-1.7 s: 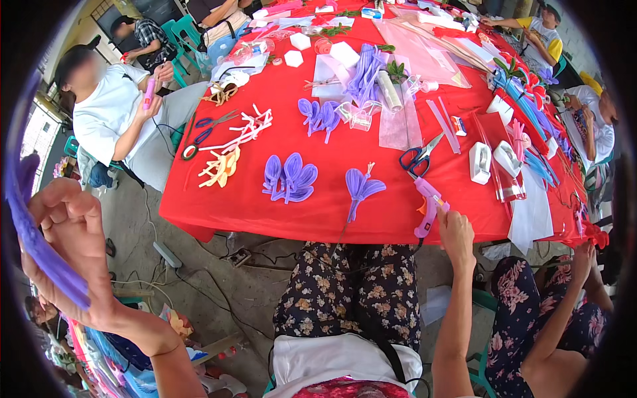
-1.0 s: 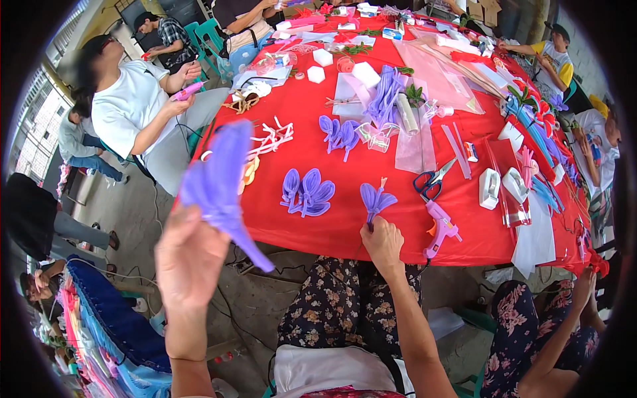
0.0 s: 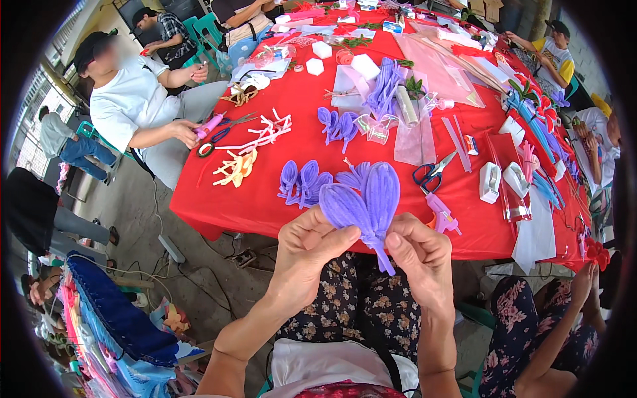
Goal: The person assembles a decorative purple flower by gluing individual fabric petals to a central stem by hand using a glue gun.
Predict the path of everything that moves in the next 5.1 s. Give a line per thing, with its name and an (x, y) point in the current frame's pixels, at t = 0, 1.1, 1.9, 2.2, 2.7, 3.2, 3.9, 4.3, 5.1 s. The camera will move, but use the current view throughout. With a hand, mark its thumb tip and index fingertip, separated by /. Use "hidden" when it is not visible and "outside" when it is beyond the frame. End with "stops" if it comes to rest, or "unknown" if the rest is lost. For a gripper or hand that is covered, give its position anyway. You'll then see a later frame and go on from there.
purple two-petal piece: (364, 209) (381, 212) (376, 206) (374, 207) (370, 197) (375, 199) (380, 203) (373, 195) (351, 195)
left hand: (352, 231)/(350, 220) (366, 245)/(373, 229) (366, 236)/(366, 223) (366, 234)/(365, 224) (361, 222)/(359, 215) (368, 227)/(365, 217) (369, 232)/(365, 223) (369, 222)/(366, 213) (344, 218)/(344, 209)
right hand: (390, 239)/(382, 237) (389, 250)/(389, 242) (379, 246)/(382, 235) (377, 237)/(376, 233) (378, 246)/(376, 227) (379, 240)/(379, 230) (383, 236)/(379, 225) (391, 239)/(399, 206) (519, 270)/(511, 271)

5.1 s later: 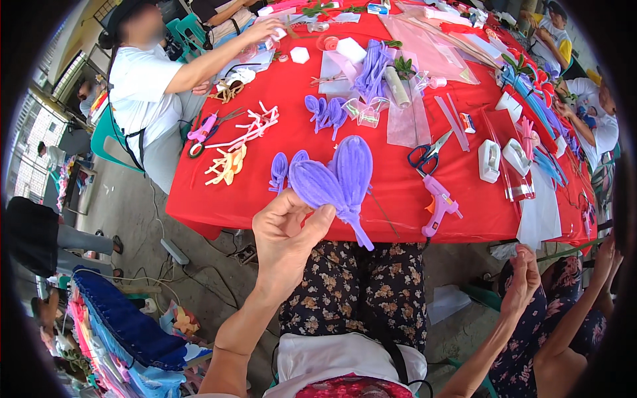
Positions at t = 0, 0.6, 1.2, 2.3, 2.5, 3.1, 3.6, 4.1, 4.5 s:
purple two-petal piece: (336, 185) (367, 209) (381, 208) (385, 200) (387, 200) (391, 201) (406, 191) (508, 186) (525, 197)
left hand: (331, 210)/(330, 200) (356, 241)/(353, 226) (369, 250)/(370, 230) (377, 241)/(383, 220) (376, 241)/(384, 221) (380, 241)/(382, 220) (372, 239)/(383, 204) (374, 270)/(379, 265) (303, 280)/(299, 270)
right hand: (524, 254)/(516, 254) (405, 267)/(404, 249) (387, 253)/(390, 244) (390, 242)/(397, 235) (390, 242)/(397, 236) (396, 244)/(399, 238) (407, 231)/(407, 226) (507, 226)/(492, 226) (525, 243)/(507, 236)

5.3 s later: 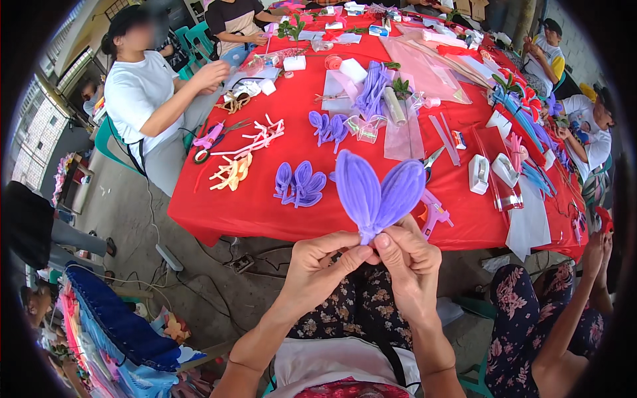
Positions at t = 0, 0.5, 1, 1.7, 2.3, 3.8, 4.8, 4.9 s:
purple two-petal piece: (374, 199) (344, 179) (272, 196) (259, 185) (326, 191) (313, 195) (294, 190) (297, 189)
purple flower with wire stem and stamens: (347, 175) (347, 175) (347, 175) (347, 175) (347, 175) (347, 175) (356, 168) (357, 167)
left hand: (367, 253)/(374, 238) (340, 236)/(353, 228) (276, 245)/(287, 235) (267, 228)/(276, 220) (331, 238)/(334, 225) (307, 218)/(311, 210) (292, 213)/(295, 208) (295, 214)/(297, 208)
right hand: (382, 238)/(373, 229) (525, 254)/(510, 267) (409, 290)/(411, 286) (427, 252)/(429, 240) (337, 223)/(337, 214) (403, 225)/(404, 222) (364, 187)/(365, 187) (366, 186)/(364, 188)

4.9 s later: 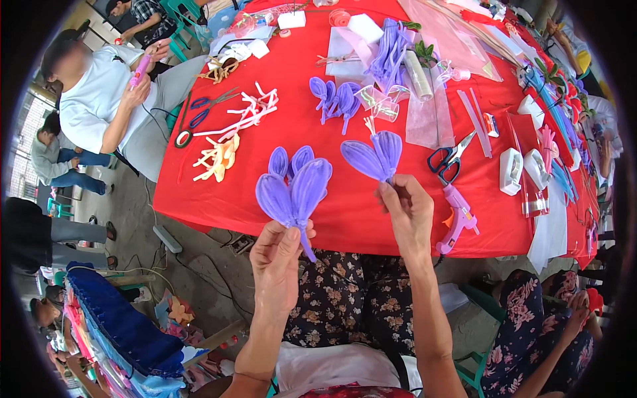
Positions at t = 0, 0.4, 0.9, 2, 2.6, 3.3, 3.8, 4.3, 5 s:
purple two-petal piece: (295, 197) (303, 196) (322, 212) (377, 256) (395, 202) (413, 197) (421, 204) (399, 218) (439, 224)
purple flower with wire stem and stamens: (376, 159) (395, 178) (448, 210) (460, 269) (489, 231) (478, 199) (484, 205) (476, 227) (500, 233)
left hand: (292, 233)/(295, 223) (321, 243)/(320, 230) (352, 258)/(340, 247) (386, 288)/(381, 276) (407, 264)/(401, 238) (401, 260)/(391, 248) (404, 256)/(397, 246) (411, 266)/(407, 256) (437, 275)/(439, 268)
right hand: (386, 185)/(384, 186) (403, 220)/(389, 204) (421, 246)/(408, 232) (397, 270)/(408, 250) (434, 255)/(432, 232) (427, 239)/(417, 223) (423, 246)/(417, 225) (437, 261)/(435, 241) (454, 273)/(450, 249)

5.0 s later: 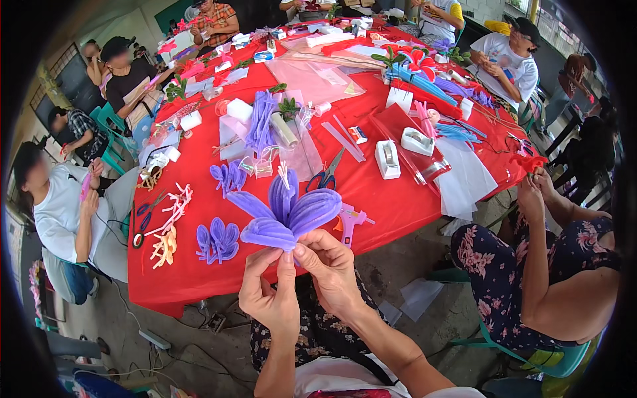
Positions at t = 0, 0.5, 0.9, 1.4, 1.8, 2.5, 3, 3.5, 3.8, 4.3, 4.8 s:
purple two-petal piece: (264, 223) (252, 228) (254, 233) (242, 226) (213, 228) (290, 321) (305, 337) (302, 336) (302, 327) (269, 275) (252, 226)
purple flower with wire stem and stamens: (299, 206) (289, 211) (299, 207) (291, 213) (293, 202) (330, 275) (346, 278) (353, 274) (344, 269) (308, 238) (288, 206)
left hand: (287, 256)/(281, 250) (278, 258)/(271, 254) (278, 264)/(264, 258) (273, 255)/(261, 250) (250, 256)/(239, 254) (298, 289)/(283, 280) (297, 297)/(286, 283) (297, 300)/(284, 280) (297, 292)/(284, 272) (284, 281)/(274, 267) (275, 258)/(271, 252)
right hand: (300, 250)/(292, 236) (290, 254)/(283, 245) (295, 247)/(292, 238) (282, 253)/(280, 234) (292, 242)/(289, 230) (287, 296)/(292, 275) (302, 295)/(304, 284) (311, 288)/(312, 279) (308, 294)/(309, 273) (298, 273)/(295, 256) (285, 250)/(285, 244)

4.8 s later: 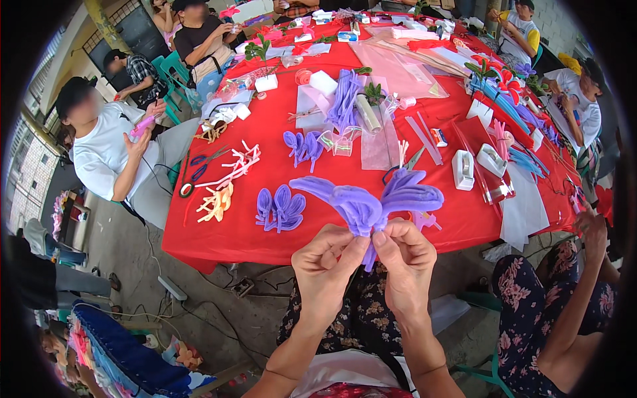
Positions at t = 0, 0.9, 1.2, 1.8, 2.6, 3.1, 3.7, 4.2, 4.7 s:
purple two-petal piece: (346, 204) (343, 215) (279, 195) (305, 202) (343, 196) (357, 209) (373, 219) (379, 205) (375, 214)
purple flower with wire stem and stamens: (406, 195) (405, 202) (363, 190) (349, 205) (331, 231) stops
left hand: (362, 243)/(360, 236) (356, 238)/(351, 234) (303, 223)/(303, 223) (312, 234)/(307, 235) (330, 267)/(319, 242) (332, 212)/(335, 192) (338, 216)/(350, 202) (352, 203)/(355, 186) (358, 200)/(364, 184)
right hand: (377, 238)/(378, 231) (378, 234)/(373, 229) (368, 215)/(360, 217) (356, 212)/(356, 214) (351, 223)/(350, 229) (371, 224)/(376, 212) (378, 223)/(379, 208) (380, 212)/(383, 197) (388, 210)/(391, 197)

